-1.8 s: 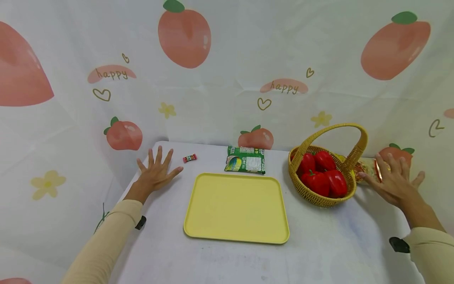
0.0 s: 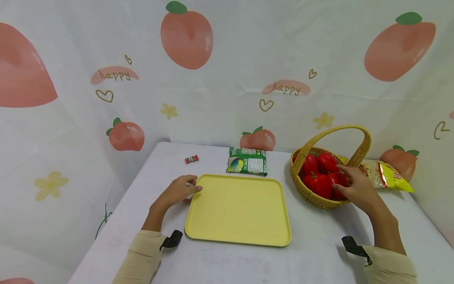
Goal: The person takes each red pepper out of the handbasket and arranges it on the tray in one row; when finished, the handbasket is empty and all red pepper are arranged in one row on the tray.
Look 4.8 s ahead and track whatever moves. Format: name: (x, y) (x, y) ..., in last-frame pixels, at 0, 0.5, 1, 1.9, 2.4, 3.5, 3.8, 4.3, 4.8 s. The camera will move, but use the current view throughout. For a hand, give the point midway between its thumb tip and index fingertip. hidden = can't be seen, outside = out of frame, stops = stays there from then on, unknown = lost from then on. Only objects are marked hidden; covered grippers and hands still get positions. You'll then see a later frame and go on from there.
red bell pepper: (338, 184) (338, 183) (339, 182) (340, 173) (341, 170) (305, 175) (289, 177) (266, 179) (246, 180)
right hand: (334, 177) (333, 181) (334, 179) (343, 173) (346, 170) (307, 176) (291, 178) (268, 179) (247, 180)

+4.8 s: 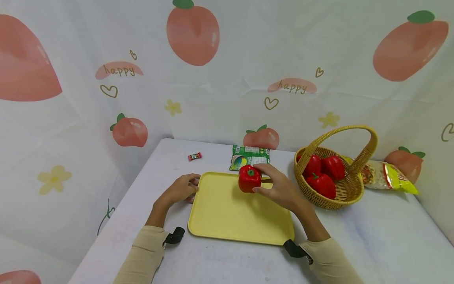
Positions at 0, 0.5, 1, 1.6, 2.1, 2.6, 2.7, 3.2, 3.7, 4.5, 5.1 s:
red bell pepper: (250, 179) (232, 180) (218, 180) (211, 180) stops
right hand: (251, 179) (232, 181) (218, 180) (211, 180) (211, 181) (211, 181) (213, 180) (235, 177) (267, 174) (306, 166) (321, 169)

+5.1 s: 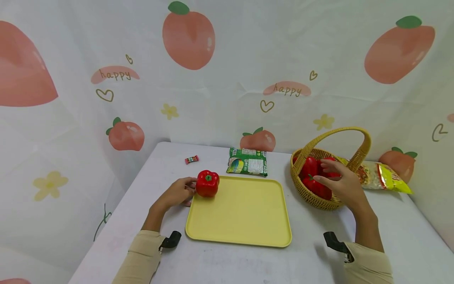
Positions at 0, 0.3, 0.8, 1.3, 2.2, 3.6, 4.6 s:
red bell pepper: (318, 187) (318, 187) (317, 186) (316, 186) (317, 186) (310, 174) (277, 179)
right hand: (317, 170) (316, 174) (313, 177) (312, 180) (316, 182) (315, 171) (280, 178)

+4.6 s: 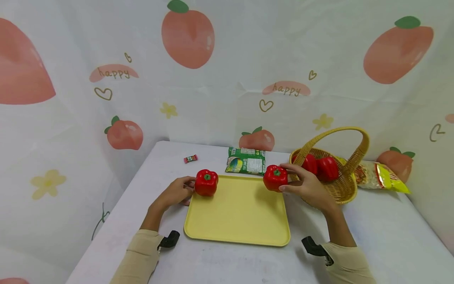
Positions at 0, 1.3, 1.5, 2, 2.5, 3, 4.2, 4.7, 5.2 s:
red bell pepper: (276, 178) (239, 183) (236, 185) (230, 185) stops
right hand: (279, 177) (241, 182) (237, 183) (232, 184) (231, 184) (231, 184) (244, 177) (279, 175) (312, 165)

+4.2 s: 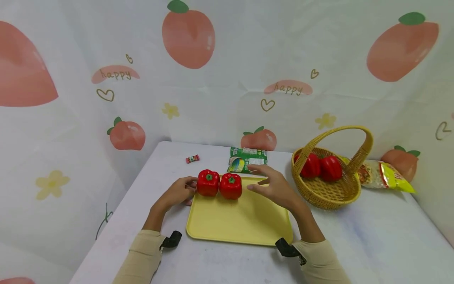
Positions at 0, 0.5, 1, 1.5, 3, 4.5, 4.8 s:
right hand: (246, 178) (281, 175) (315, 165) (326, 155) (324, 163) (333, 165) (330, 168)

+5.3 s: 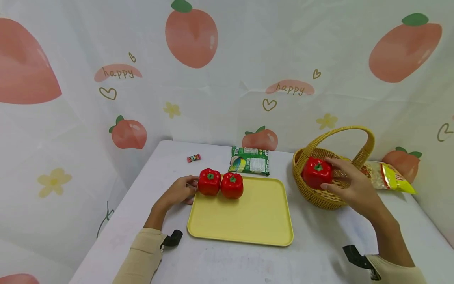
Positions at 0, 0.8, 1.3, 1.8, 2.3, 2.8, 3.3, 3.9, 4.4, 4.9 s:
red bell pepper: (318, 174) (285, 176) (270, 177) (262, 181) (260, 183) (257, 185) (259, 186) (256, 187) stops
right hand: (322, 173) (288, 176) (273, 178) (265, 181) (263, 183) stops

